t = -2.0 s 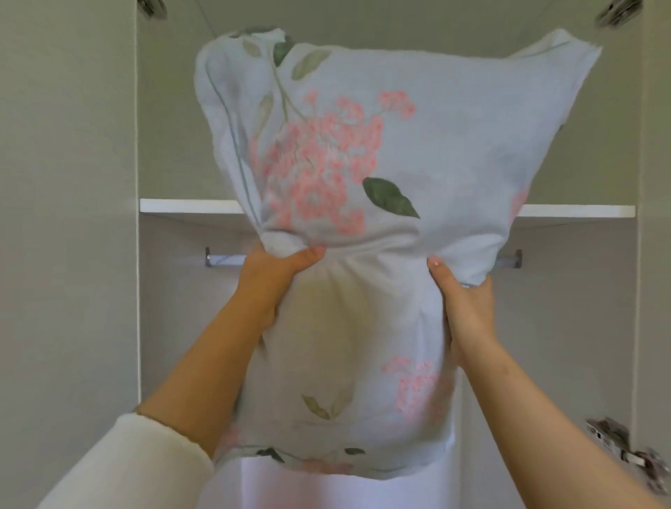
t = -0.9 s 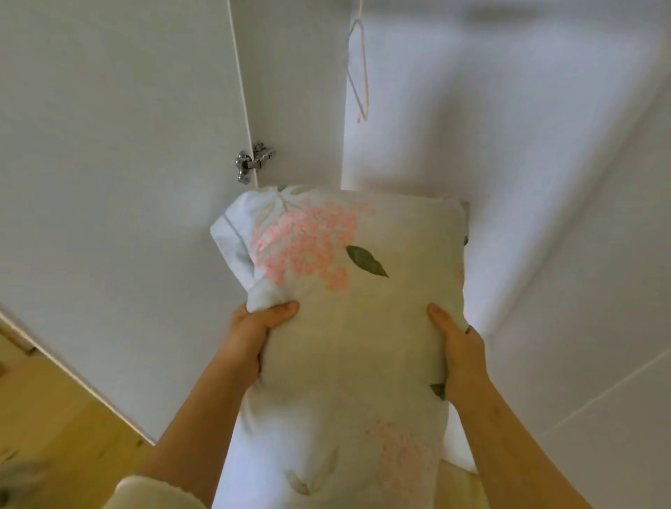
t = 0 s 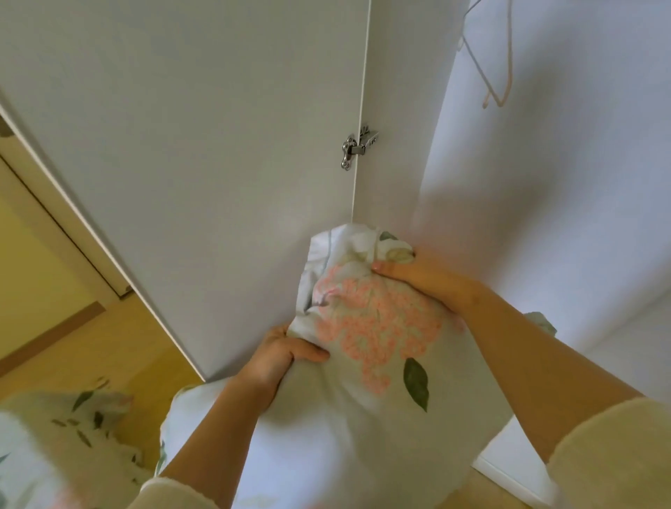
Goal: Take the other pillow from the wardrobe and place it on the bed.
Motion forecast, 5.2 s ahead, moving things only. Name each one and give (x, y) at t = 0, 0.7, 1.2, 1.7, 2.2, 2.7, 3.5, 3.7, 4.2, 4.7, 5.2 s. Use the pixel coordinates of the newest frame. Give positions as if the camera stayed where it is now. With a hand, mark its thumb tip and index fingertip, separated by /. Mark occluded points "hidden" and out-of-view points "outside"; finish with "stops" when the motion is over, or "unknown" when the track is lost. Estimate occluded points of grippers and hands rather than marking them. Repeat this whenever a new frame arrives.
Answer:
floral pillow: (362, 404) (369, 397) (369, 448) (472, 498) outside (613, 503) outside outside outside outside outside
white wardrobe door: (210, 157) (210, 157) (224, 171) (350, 207) (483, 188) (519, 168) (473, 128) stops
left hand: (326, 363)/(337, 337) (167, 317)/(118, 318) (171, 348)/(176, 332) (351, 372)/(346, 376) (536, 334)/(477, 304) (536, 333)/(503, 273) (589, 503)/(616, 464) outside outside outside outside/(569, 503)
right hand: (363, 259)/(383, 256) (317, 321)/(328, 305) (314, 355)/(325, 331) (413, 393)/(419, 369) (562, 426)/(561, 417) (575, 393)/(577, 399) (608, 454)/(615, 462) outside unknown

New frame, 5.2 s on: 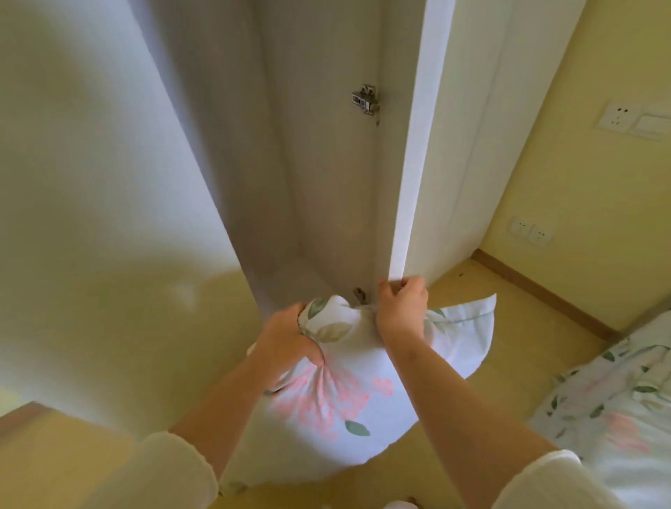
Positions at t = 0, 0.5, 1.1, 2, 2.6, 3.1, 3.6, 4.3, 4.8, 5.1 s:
floral pillow: (351, 399) (247, 386) (227, 330) (210, 321) (188, 401) outside outside hidden hidden hidden
white wardrobe door: (414, 152) (321, 136) (311, 102) (282, 103) (259, 164) hidden hidden hidden hidden hidden
left hand: (326, 368)/(328, 320) (236, 340)/(230, 296) (198, 284)/(183, 250) (183, 289)/(162, 258) (119, 399)/(91, 366) outside outside unknown
right hand: (387, 274)/(394, 281) (250, 242)/(260, 214) (227, 221)/(226, 169) (192, 211)/(202, 164) (172, 365)/(166, 338) outside outside unknown

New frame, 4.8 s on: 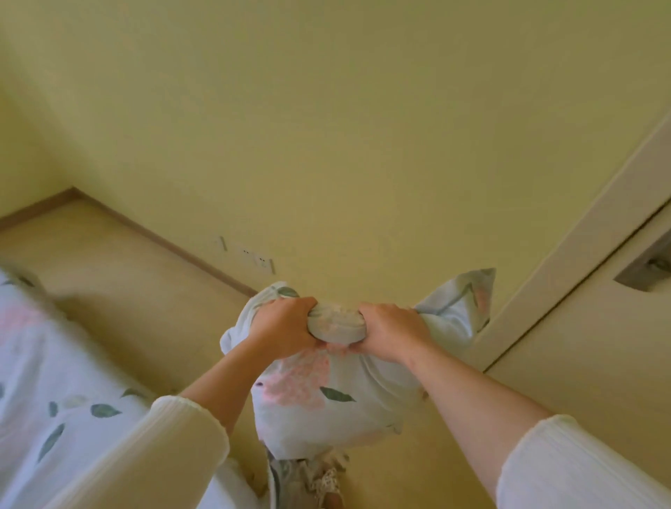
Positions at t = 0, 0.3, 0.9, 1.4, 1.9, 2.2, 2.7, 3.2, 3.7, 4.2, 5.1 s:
floral pillow: (346, 383) (285, 287) (173, 208) (72, 183) (3, 147) outside outside outside outside outside hidden
left hand: (330, 338)/(315, 321) (267, 259)/(255, 250) (147, 191)/(133, 186) (38, 169)/(22, 163) outside outside outside outside outside outside unknown
right hand: (339, 341)/(353, 324) (273, 259)/(283, 247) (151, 191)/(159, 188) (49, 169)/(58, 166) outside outside outside outside outside outside unknown

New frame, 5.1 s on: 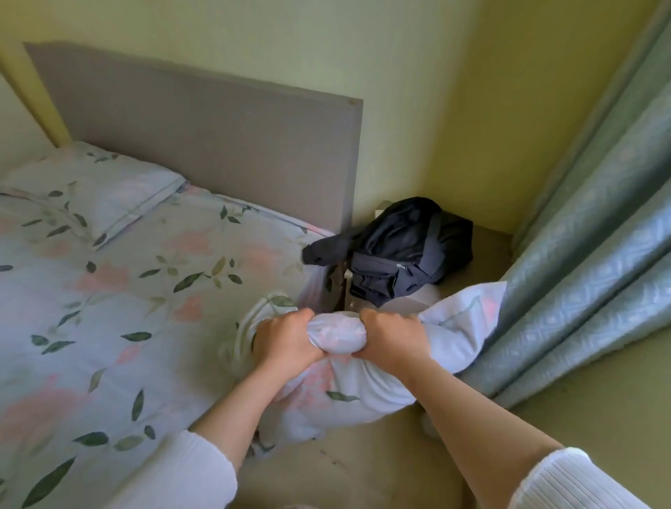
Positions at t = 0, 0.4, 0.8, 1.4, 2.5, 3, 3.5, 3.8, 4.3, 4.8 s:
floral pillow: (351, 378) (308, 272) (262, 223) (241, 241) (248, 271) (246, 266) (216, 196) (207, 200) (217, 233) (223, 234)
left hand: (327, 344)/(311, 333) (287, 239)/(275, 230) (236, 181)/(219, 170) (208, 223)/(190, 210) (239, 281)/(203, 302) (228, 258)/(222, 268) (184, 181)/(179, 192) (171, 190)/(166, 208) (200, 265)/(191, 285) (212, 269)/(198, 296)
right hand: (339, 344)/(361, 321) (307, 232)/(313, 213) (255, 174)/(262, 155) (229, 230)/(221, 216) (263, 266)/(272, 253) (269, 245)/(275, 247) (232, 164)/(233, 167) (221, 169)/(223, 167) (263, 215)/(284, 220) (271, 228)/(298, 249)

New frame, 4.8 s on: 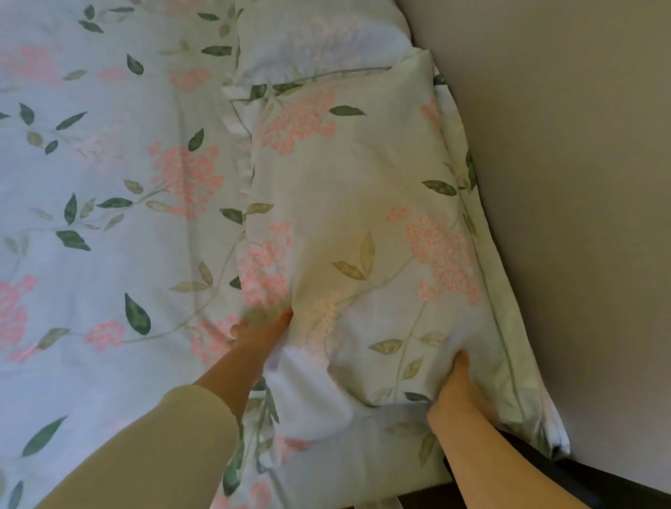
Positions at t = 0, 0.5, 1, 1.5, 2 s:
floral pillow: (367, 252) (365, 243) (362, 266) (366, 275) (368, 272)
left hand: (292, 310)/(247, 324) (268, 301)/(275, 300) (282, 419)/(277, 413) (271, 415)/(241, 394) (275, 369)/(238, 333)
right hand: (456, 332)/(465, 392) (457, 329)/(459, 322) (472, 402)/(468, 412) (482, 429)/(494, 431) (509, 463)/(546, 463)

